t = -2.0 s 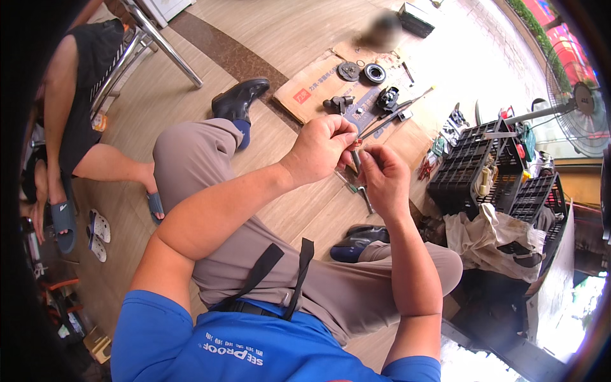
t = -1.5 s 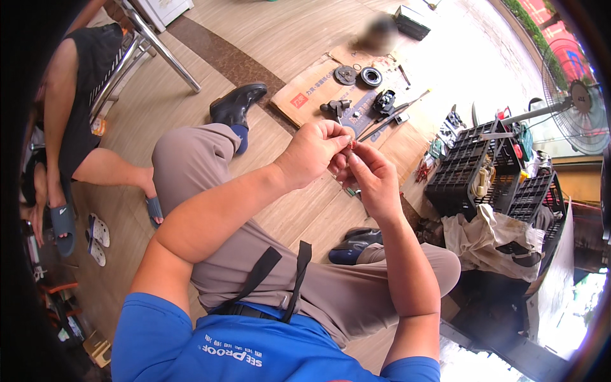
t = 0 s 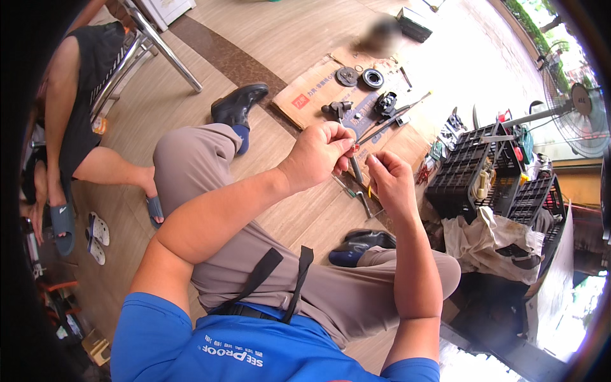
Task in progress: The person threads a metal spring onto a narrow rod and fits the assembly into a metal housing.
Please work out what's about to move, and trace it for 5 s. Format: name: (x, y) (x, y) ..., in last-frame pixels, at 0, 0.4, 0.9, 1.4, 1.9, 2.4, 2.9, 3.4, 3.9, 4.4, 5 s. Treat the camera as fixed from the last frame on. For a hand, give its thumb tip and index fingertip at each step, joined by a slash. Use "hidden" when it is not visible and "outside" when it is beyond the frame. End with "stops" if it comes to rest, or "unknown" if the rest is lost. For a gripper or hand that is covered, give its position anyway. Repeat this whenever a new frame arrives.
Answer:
small copper wire coil: (355, 148) (355, 149) (357, 153) (363, 166) (360, 158) (363, 162) (365, 168) (362, 164) (363, 167) (364, 167) (367, 174)
left hand: (353, 140)/(354, 148) (351, 140)/(352, 148) (352, 150)/(352, 153) (358, 161)/(357, 163) (353, 152)/(352, 155) (356, 158)/(356, 158) (358, 165)/(358, 163) (356, 159)/(354, 160) (356, 164)/(358, 162) (358, 162)/(358, 163) (362, 167)/(361, 167)
right hand: (369, 157)/(366, 166) (363, 155)/(359, 139) (360, 159)/(361, 161) (369, 158)/(368, 162) (367, 166)/(366, 167) (366, 165)/(364, 166) (374, 161)/(370, 169) (371, 170)/(369, 174) (367, 173)/(367, 173) (373, 166)/(368, 172) (377, 162)/(373, 168)

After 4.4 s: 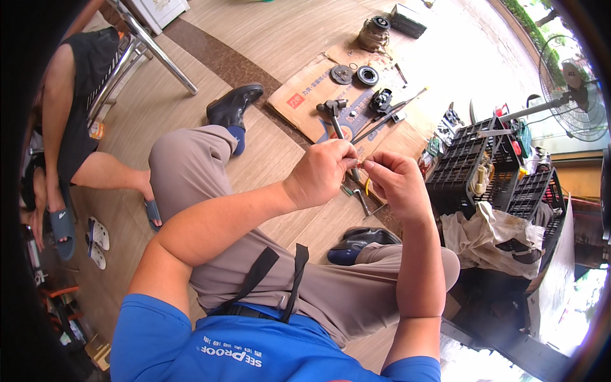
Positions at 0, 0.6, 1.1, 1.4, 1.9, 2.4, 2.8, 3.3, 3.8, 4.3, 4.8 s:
small copper wire coil: (358, 164) (361, 171) (351, 145) (349, 147) (359, 169) (359, 160) (349, 144) (351, 147) (355, 160) (361, 174) (351, 148)
left hand: (352, 160)/(352, 160) (355, 164)/(355, 164) (346, 138)/(348, 146) (345, 140)/(347, 146) (353, 162)/(354, 165) (354, 154)/(354, 159) (344, 135)/(346, 141) (345, 140)/(348, 144) (350, 155)/(350, 159) (357, 169)/(357, 173) (346, 139)/(348, 147)
right hand: (367, 163)/(362, 169) (371, 159)/(367, 165) (360, 165)/(358, 162) (354, 171)/(353, 161) (368, 160)/(369, 160) (372, 156)/(369, 162) (372, 154)/(370, 148) (353, 157)/(350, 156) (360, 163)/(360, 162) (368, 160)/(368, 164) (362, 161)/(360, 166)

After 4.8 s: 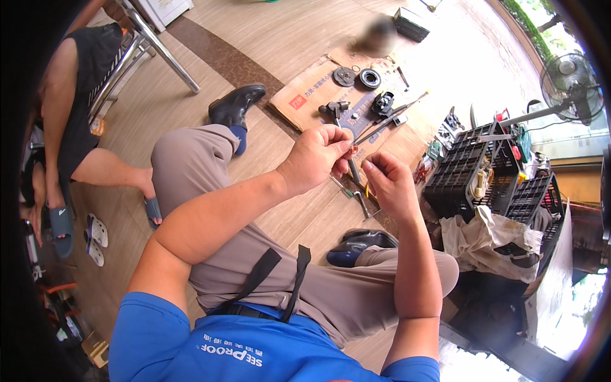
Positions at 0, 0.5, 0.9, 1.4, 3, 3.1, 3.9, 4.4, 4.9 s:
small copper wire coil: (354, 150) (353, 152) (363, 174) (363, 169) (360, 169) (361, 170) (351, 149) (360, 169) (353, 148)
left hand: (349, 141)/(351, 149) (350, 145)/(351, 152) (357, 167)/(357, 171) (359, 163)/(360, 167) (355, 162)/(354, 165) (356, 164)/(355, 167) (347, 142)/(348, 148) (354, 162)/(355, 165) (349, 142)/(351, 148)
right hand: (365, 164)/(362, 169) (354, 172)/(355, 167) (371, 165)/(373, 164) (377, 159)/(376, 162) (366, 161)/(366, 164) (367, 161)/(367, 164) (354, 171)/(355, 165) (369, 160)/(370, 160) (368, 160)/(365, 169)

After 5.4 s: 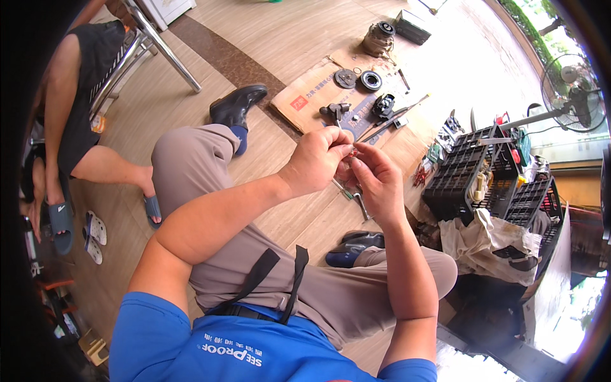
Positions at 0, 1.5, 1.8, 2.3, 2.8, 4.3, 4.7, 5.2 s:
small copper wire coil: (353, 152) (354, 151) (355, 157) (361, 165) (353, 149) (360, 168) (359, 169) (359, 161)
left hand: (349, 145)/(351, 151) (350, 144)/(351, 150) (351, 155)/(351, 159) (357, 160)/(356, 164) (348, 141)/(350, 147) (357, 164)/(357, 168) (355, 165)/(356, 169) (355, 156)/(355, 161)
right hand: (356, 159)/(355, 146) (357, 170)/(356, 167) (358, 169)/(359, 167) (372, 156)/(370, 161) (372, 157)/(371, 148) (367, 161)/(366, 167) stops

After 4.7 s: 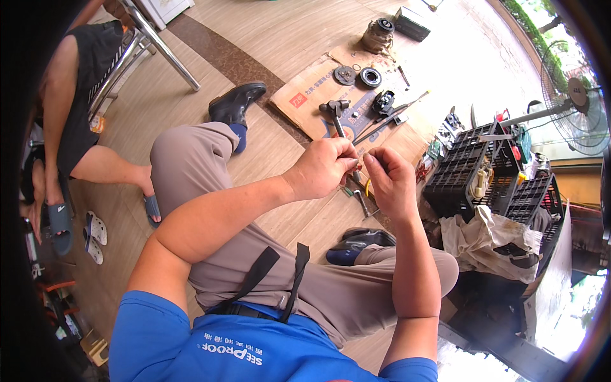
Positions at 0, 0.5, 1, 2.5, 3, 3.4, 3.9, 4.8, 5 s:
small copper wire coil: (359, 165) (358, 157) (350, 149) (350, 146) (350, 149) (355, 155) (357, 164) (351, 149) (352, 153)
left hand: (354, 162)/(356, 165) (354, 152)/(354, 157) (348, 140)/(347, 148) (347, 138)/(347, 145) (347, 139)/(347, 148) (350, 148)/(350, 154) (354, 159)/(354, 163) (348, 141)/(348, 149) (349, 146)/(349, 151)
right hand: (367, 156)/(366, 161) (367, 155)/(366, 158) (354, 168)/(354, 162) (368, 156)/(364, 147) (352, 159)/(349, 161) (361, 155)/(358, 158) (366, 151)/(364, 155) (355, 169)/(353, 167) (359, 164)/(357, 166)

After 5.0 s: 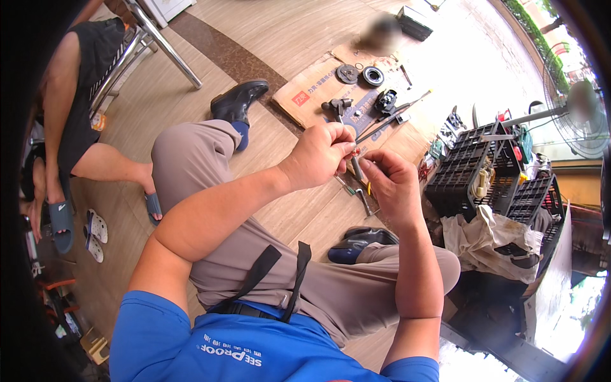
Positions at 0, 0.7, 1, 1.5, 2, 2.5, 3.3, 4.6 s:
small copper wire coil: (356, 151) (360, 166) (359, 160) (354, 152) (354, 152) (358, 158) (353, 148) (357, 164)
left hand: (353, 144)/(353, 149) (357, 161)/(358, 165) (356, 153)/(355, 157) (351, 145)/(352, 150) (351, 144)/(352, 150) (354, 153)/(354, 158) (350, 139)/(351, 146) (356, 159)/(354, 163)
right hand: (363, 162)/(361, 164) (371, 153)/(370, 156) (373, 151)/(371, 155) (367, 160)/(367, 149) (356, 160)/(352, 163) (366, 155)/(364, 159) (357, 163)/(356, 162) (369, 153)/(369, 153)

